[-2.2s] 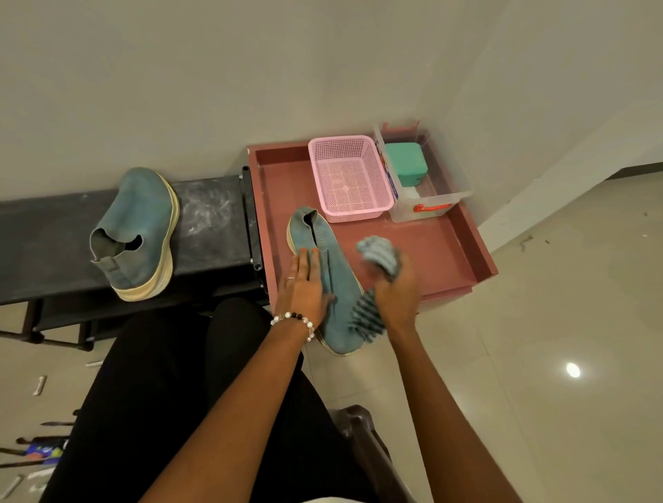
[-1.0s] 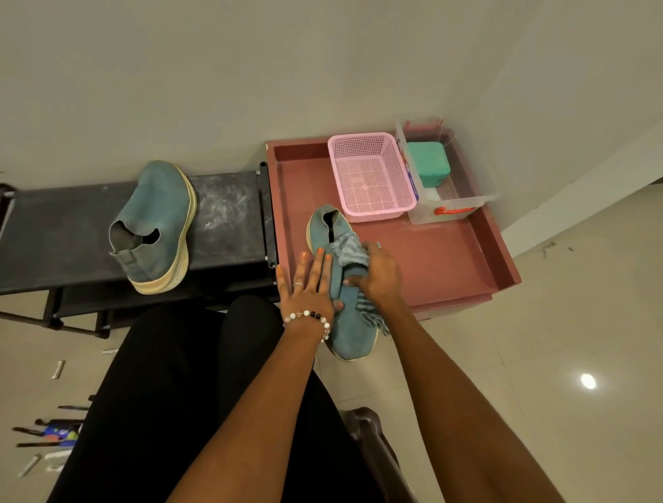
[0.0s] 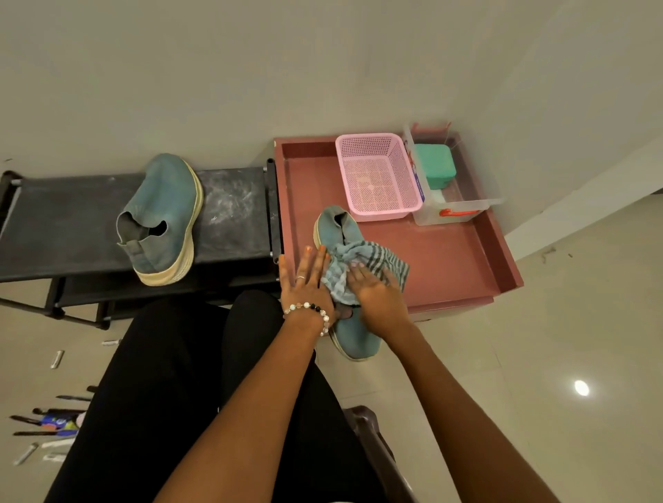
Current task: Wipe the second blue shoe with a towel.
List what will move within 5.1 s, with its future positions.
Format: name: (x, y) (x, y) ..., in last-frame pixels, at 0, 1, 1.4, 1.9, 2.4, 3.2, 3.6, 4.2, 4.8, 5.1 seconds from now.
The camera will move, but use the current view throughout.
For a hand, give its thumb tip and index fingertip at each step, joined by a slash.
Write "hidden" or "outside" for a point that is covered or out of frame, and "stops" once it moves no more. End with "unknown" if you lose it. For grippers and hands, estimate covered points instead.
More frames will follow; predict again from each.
blue striped towel: (364, 268) (366, 263) (369, 281) (366, 278) (359, 261) (368, 287) (423, 288) (366, 280) (357, 276) (358, 267)
left hand: (355, 304)/(330, 248) (347, 305)/(322, 244) (322, 290)/(323, 243) (326, 293)/(322, 245) (346, 304)/(324, 248) (331, 291)/(321, 243) (361, 283)/(353, 239) (329, 289)/(321, 242) (318, 294)/(320, 243) (321, 299)/(317, 246)
right hand: (359, 305)/(349, 268) (333, 292)/(332, 253) (349, 318)/(339, 288) (348, 311)/(339, 278) (331, 284)/(331, 252) (362, 311)/(341, 295) (430, 296)/(437, 277) (379, 289)/(367, 267) (339, 313)/(332, 274) (319, 300)/(329, 254)

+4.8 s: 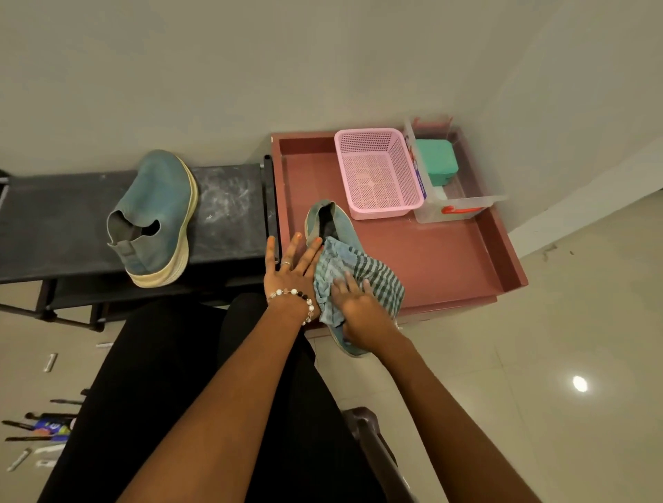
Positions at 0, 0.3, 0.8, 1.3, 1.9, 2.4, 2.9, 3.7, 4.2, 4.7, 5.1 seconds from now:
blue striped towel: (357, 276) (359, 266) (352, 250) (361, 271) (359, 268) (361, 289) (362, 277) (366, 287) (362, 284) (359, 258) (377, 304)
left hand: (318, 295)/(319, 242) (321, 300)/(317, 245) (346, 316)/(320, 243) (337, 313)/(318, 240) (341, 311)/(319, 239) (318, 292)/(317, 237) (343, 306)/(318, 238) (340, 306)/(318, 239) (334, 296)/(319, 240) (348, 317)/(322, 242) (349, 309)/(327, 236)
right hand: (339, 314)/(332, 274) (319, 301)/(329, 253) (330, 272)/(330, 240) (324, 298)/(336, 261) (327, 298)/(333, 258) (357, 327)/(345, 293) (345, 305)/(344, 268) (355, 321)/(345, 288) (348, 321)/(337, 289) (326, 274)/(324, 241) (393, 308)/(377, 304)

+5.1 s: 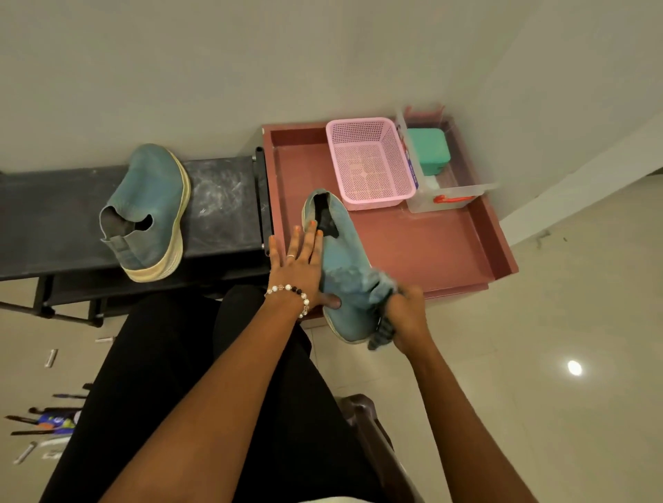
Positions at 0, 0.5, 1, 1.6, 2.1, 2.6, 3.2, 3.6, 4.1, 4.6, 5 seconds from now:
blue slip-on shoe: (342, 264) (345, 266) (341, 267) (344, 269) (347, 285) (348, 284) (350, 277) stops
blue striped towel: (370, 294) (423, 283) (343, 264) (394, 237) (339, 287) (354, 277) (352, 312) (343, 291) (342, 287) (343, 271) (349, 313)
left hand: (342, 299)/(319, 228) (345, 329)/(340, 270) (308, 265)/(321, 248) (306, 258)/(319, 238) (301, 265)/(320, 227) (325, 291)/(340, 252) (317, 291)/(333, 250) (316, 290)/(332, 251) (313, 296)/(332, 254) (316, 305)/(328, 254) (312, 291)/(329, 248)
right hand: (385, 297)/(369, 294) (436, 271)/(430, 266) (356, 297)/(346, 269) (401, 255)/(401, 235) (360, 314)/(339, 296) (358, 310)/(352, 285) (367, 357)/(351, 317) (355, 330)/(342, 293) (355, 321)/(342, 286) (350, 300)/(341, 271) (368, 343)/(348, 316)

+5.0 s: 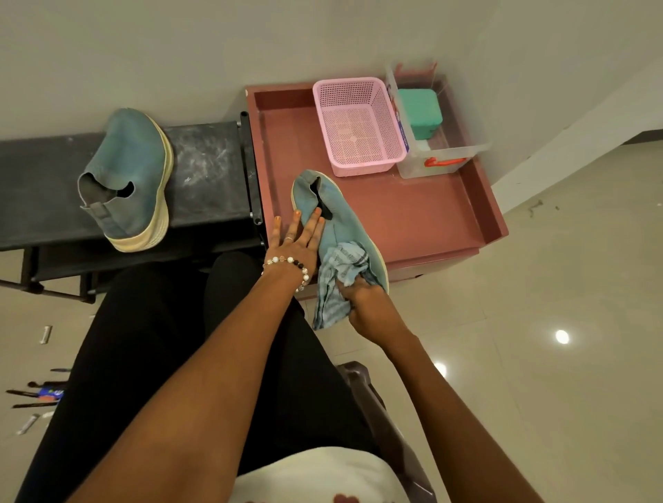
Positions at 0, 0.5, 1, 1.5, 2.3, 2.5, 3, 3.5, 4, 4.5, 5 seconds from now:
blue slip-on shoe: (340, 242) (339, 240) (341, 245) (347, 247) (317, 219) (315, 217) stops
blue striped towel: (339, 278) (338, 274) (336, 238) (464, 263) (376, 214) (355, 227) (336, 255) (334, 259) (335, 236) (327, 248) (328, 271)
left hand: (301, 257)/(318, 214) (299, 257)/(318, 213) (308, 269)/(321, 218) (325, 252)/(352, 219) (296, 239)/(312, 206) (295, 242)/(308, 206) (290, 253)/(297, 213) (284, 262)/(299, 211) (289, 273)/(295, 211) (289, 277)/(297, 211) (290, 264)/(299, 210)
right hand: (358, 306)/(338, 280) (357, 306)/(337, 277) (339, 267)/(327, 259) (458, 270)/(461, 249) (381, 222)/(375, 223) (349, 259)/(339, 246) (330, 283)/(319, 252) (337, 295)/(317, 262) (306, 265)/(308, 227) (318, 275)/(315, 241) (341, 304)/(322, 269)

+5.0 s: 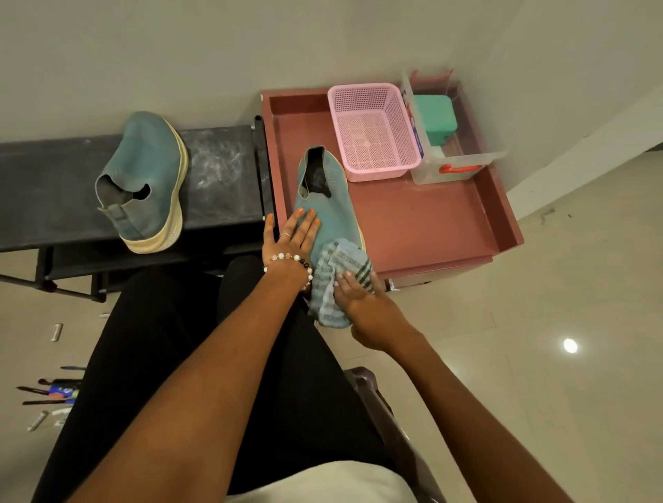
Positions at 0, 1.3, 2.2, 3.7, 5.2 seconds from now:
blue striped towel: (341, 278) (341, 276) (343, 259) (335, 282) (342, 276)
left hand: (302, 269)/(312, 216) (302, 271)/(312, 216) (305, 260)/(313, 218) (302, 270)/(312, 215) (298, 252)/(313, 211)
right hand: (353, 311)/(335, 276) (347, 303)/(338, 269) (338, 294)/(331, 255) (344, 308)/(329, 271) (359, 296)/(335, 276)

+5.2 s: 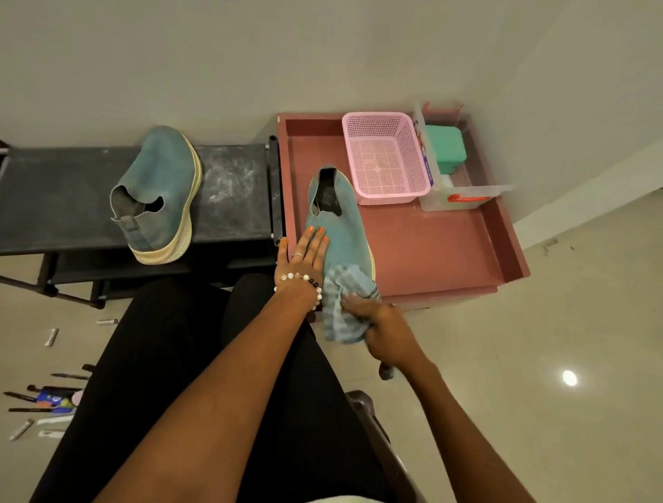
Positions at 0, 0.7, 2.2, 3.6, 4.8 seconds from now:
blue striped towel: (349, 299) (337, 269) (347, 261) (371, 241) (360, 268)
left hand: (306, 271)/(323, 232) (300, 270)/(325, 228) (303, 261)/(325, 232) (342, 281)/(333, 245) (358, 321)/(330, 241)
right hand: (366, 320)/(342, 298) (331, 322)/(318, 306) (324, 283)/(326, 252) (369, 274)/(355, 247) (370, 282)/(352, 253)

